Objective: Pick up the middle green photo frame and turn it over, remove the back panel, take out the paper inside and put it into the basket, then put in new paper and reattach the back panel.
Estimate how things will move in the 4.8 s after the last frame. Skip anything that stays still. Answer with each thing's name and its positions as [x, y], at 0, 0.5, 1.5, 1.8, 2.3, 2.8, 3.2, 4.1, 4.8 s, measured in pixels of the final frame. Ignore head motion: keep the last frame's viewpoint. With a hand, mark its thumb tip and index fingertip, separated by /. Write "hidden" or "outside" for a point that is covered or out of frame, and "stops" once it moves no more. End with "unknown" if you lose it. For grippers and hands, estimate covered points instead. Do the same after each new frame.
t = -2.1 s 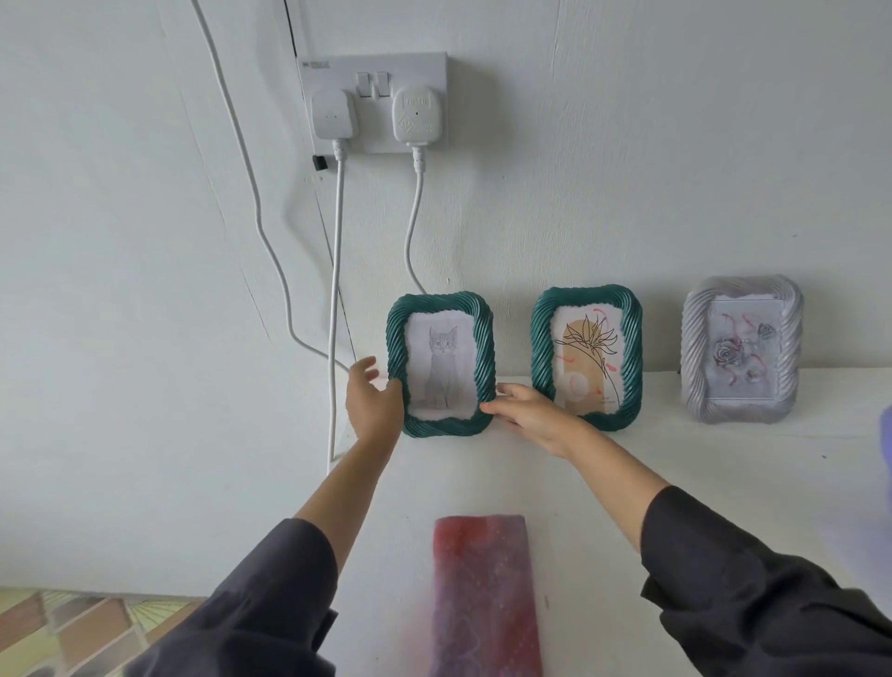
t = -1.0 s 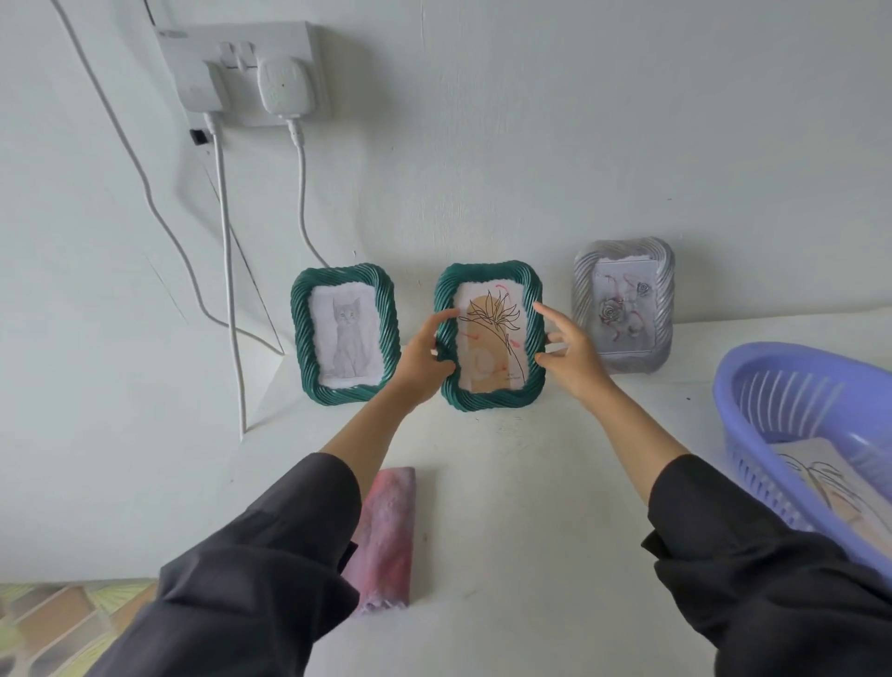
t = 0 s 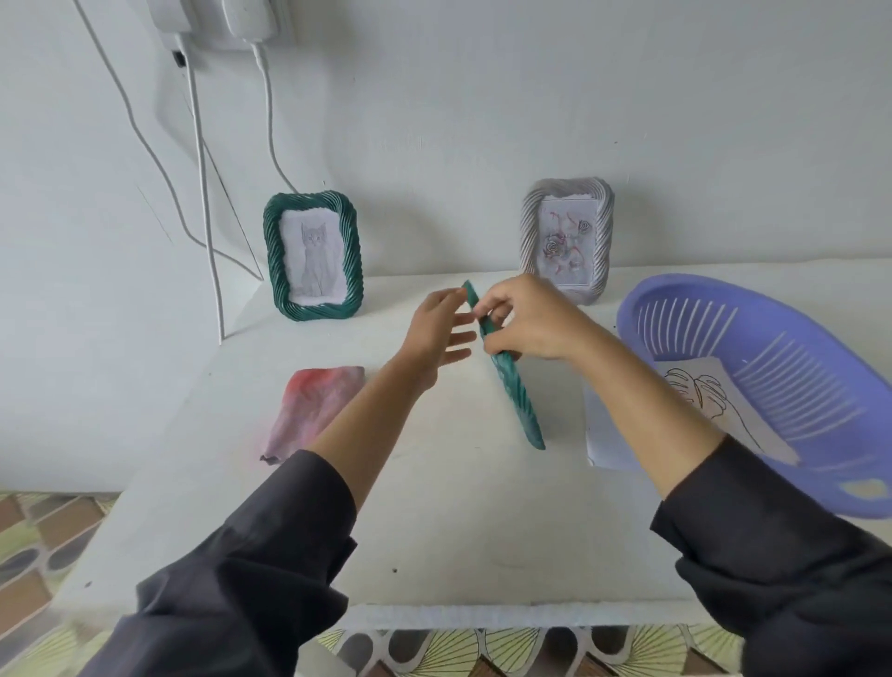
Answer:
green woven photo frame: [505, 366] [486, 410] [492, 420] [497, 420] stops
brown cardboard back panel: hidden [483, 407] [490, 418] [495, 418] [498, 417] [499, 415] [502, 418] [505, 419] [499, 414]
left hand: [464, 297]/[469, 298] [425, 390]/[446, 382] [448, 360]/[442, 352] [454, 358]/[446, 356] [455, 354]/[451, 357] [468, 418]/[462, 415] [468, 491]/[472, 461] [463, 454]/[469, 430] [459, 396]/[455, 391]
right hand: [485, 344]/[470, 317] [488, 403]/[486, 386] [520, 361]/[515, 358] [523, 359]/[520, 362] [525, 353]/[517, 357] [541, 430]/[532, 430] [535, 489]/[541, 462] [539, 489]/[532, 457] [542, 407]/[537, 395]

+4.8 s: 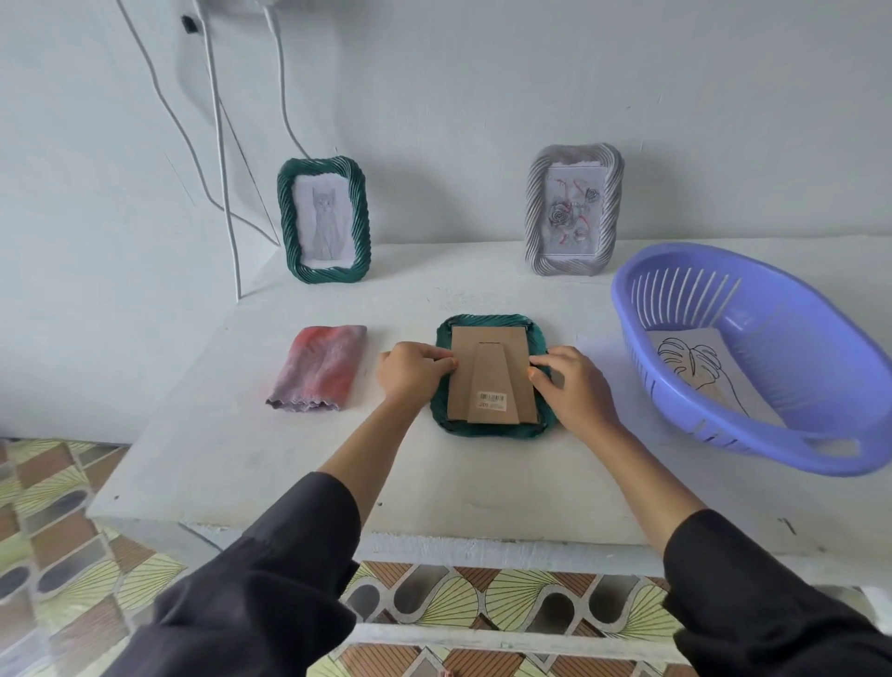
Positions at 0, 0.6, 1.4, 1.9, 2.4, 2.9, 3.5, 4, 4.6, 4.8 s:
brown cardboard back panel: [492, 374] [492, 372] [468, 346] [394, 360] [398, 368] stops
paper with orange flower drawing: hidden hidden [492, 376] [492, 376] [492, 376] [486, 374] [473, 341] [583, 353] [629, 383] [629, 384]
purple plastic basket: [753, 356] [753, 356] [753, 356] [753, 356] [753, 356] [753, 356] [753, 356] [785, 360] [782, 350] [769, 352]
left hand: [454, 355]/[452, 351] [457, 351]/[462, 354] [430, 331]/[437, 309] [351, 343]/[364, 327] [365, 353]/[371, 351] [462, 359]/[447, 353] [445, 328]/[446, 339] [540, 332]/[541, 325] [586, 365]/[577, 351] [588, 363]/[579, 352]
right hand: [533, 369]/[530, 358] [534, 369]/[532, 357] [532, 368]/[531, 348] [525, 374]/[524, 356] [525, 374]/[525, 357] [521, 374]/[523, 359] [611, 337]/[615, 290] [703, 409]/[702, 383] [664, 367]/[700, 343] [645, 375]/[687, 369]

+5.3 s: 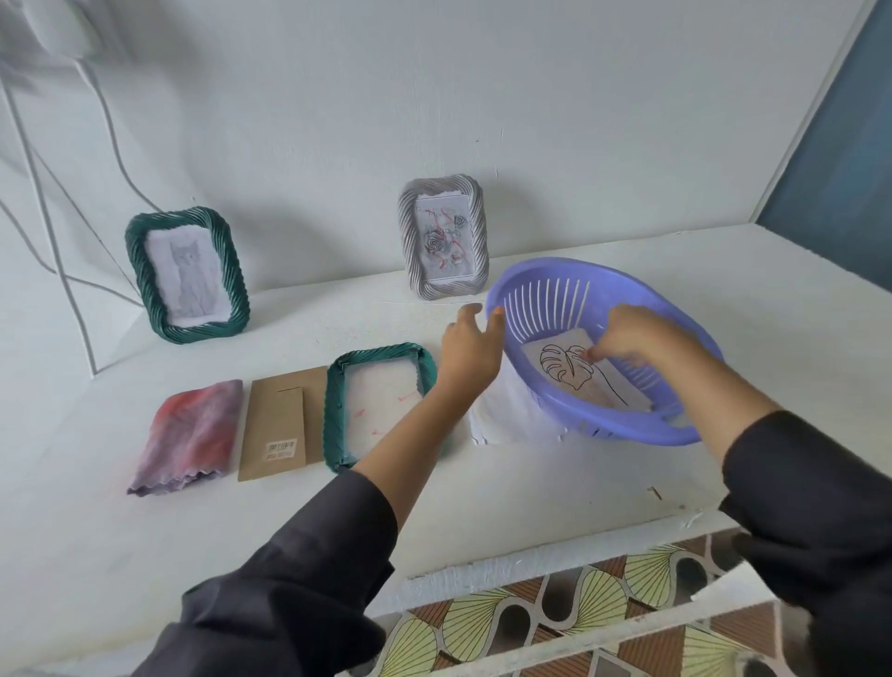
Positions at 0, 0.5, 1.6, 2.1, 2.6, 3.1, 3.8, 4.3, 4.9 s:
brown cardboard back panel: [284, 422] [284, 422] [284, 422] [284, 422] [284, 422] [284, 422] [292, 417] [283, 416] [387, 398]
paper with monstera leaf drawing: [583, 371] [585, 371] [343, 388] [358, 411] [372, 408] [377, 408] [377, 409] [378, 408] [391, 447]
left hand: [498, 309]/[480, 306] [530, 336]/[508, 307] [348, 385]/[346, 392] [352, 405]/[345, 394] [357, 406]/[343, 384] [358, 405]/[343, 384] [306, 416]/[266, 395] [300, 414]/[242, 392] [396, 377]/[359, 365]
right hand: [579, 359]/[618, 354] [619, 381]/[624, 358] [409, 381]/[423, 351] [415, 390]/[422, 382] [416, 406]/[414, 386] [416, 401]/[416, 383] [412, 408]/[414, 384] [410, 403]/[413, 384] [415, 382]/[415, 368]

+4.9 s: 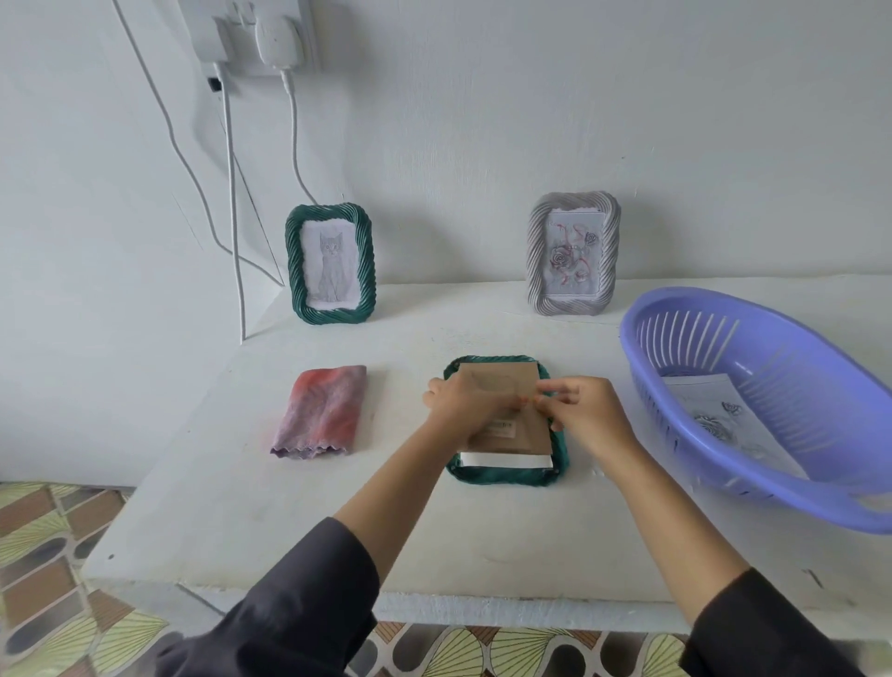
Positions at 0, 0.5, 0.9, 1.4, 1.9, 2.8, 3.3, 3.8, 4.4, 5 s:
left hand: [522, 390]/[480, 371] [520, 398]/[486, 388] [520, 399]/[488, 391] [520, 399]/[485, 394] [522, 405]/[484, 396] [525, 406]/[483, 401] [521, 405]/[492, 391] [516, 402]/[478, 377] [510, 404]/[478, 394] [452, 439]/[449, 439]
right hand: [537, 398]/[536, 384] [539, 404]/[535, 391] [536, 403]/[533, 390] [537, 402]/[534, 386] [542, 398]/[535, 387] [544, 400]/[536, 385] [541, 400]/[536, 388] [532, 399]/[540, 390] [536, 397]/[540, 382] [539, 445]/[555, 436]

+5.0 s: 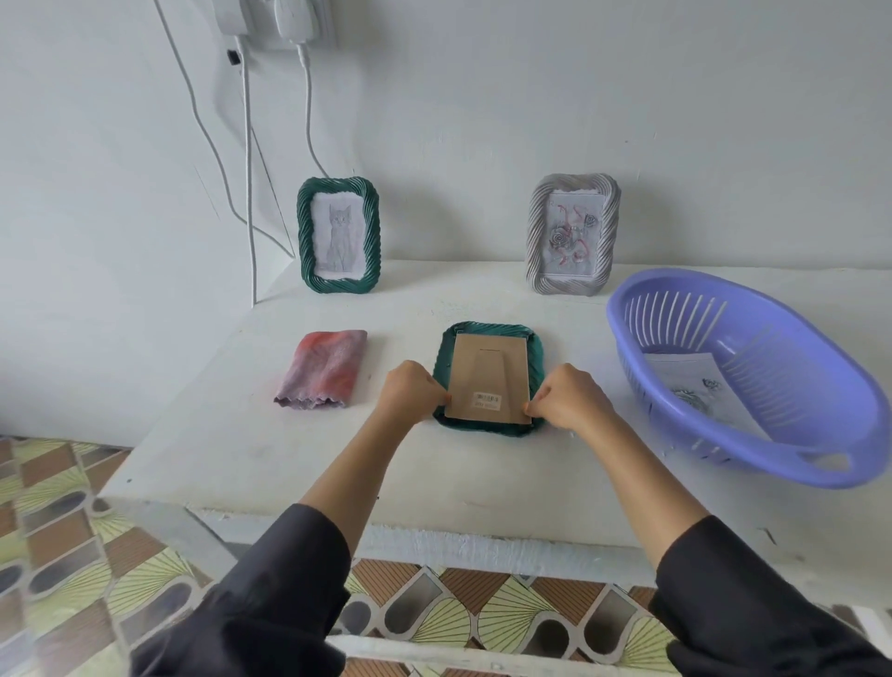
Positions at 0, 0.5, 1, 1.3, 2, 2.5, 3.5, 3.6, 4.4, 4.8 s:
left hand: [443, 398]/[440, 399] [446, 409]/[445, 404] [445, 415]/[443, 411] [448, 420]/[442, 407] [451, 413]/[451, 405] [454, 418]/[455, 389] [449, 412]/[450, 405] [448, 412]/[447, 407] [450, 389]/[447, 384] [450, 387]/[446, 381]
right hand: [525, 409]/[541, 403] [520, 425]/[528, 414] [520, 423]/[528, 428] [516, 421]/[528, 422] [514, 408]/[526, 417] [515, 410]/[535, 414] [519, 402]/[529, 410] [521, 403]/[529, 412] stops

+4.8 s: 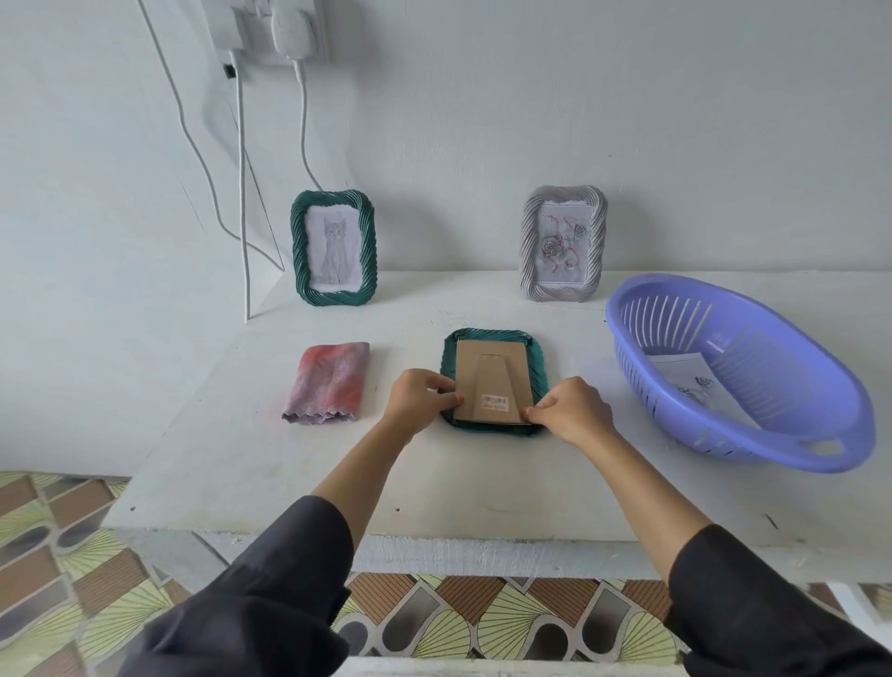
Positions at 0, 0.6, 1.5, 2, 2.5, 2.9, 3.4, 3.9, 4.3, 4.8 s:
left hand: [458, 395]/[453, 390] [459, 369]/[461, 360] [455, 364]/[453, 354] [458, 419]/[465, 398] [456, 424]/[458, 410] [456, 421]/[458, 413] [458, 419]/[460, 414] [460, 411]/[464, 410] [459, 417]/[458, 415] [459, 409]/[451, 414]
right hand: [527, 409]/[541, 420] [524, 379]/[523, 384] [520, 373]/[522, 369] [520, 427]/[526, 408] [523, 416]/[542, 422] [522, 414]/[546, 420] [522, 407]/[542, 421] [522, 405]/[535, 416] [522, 407]/[532, 415] [526, 405]/[550, 423]

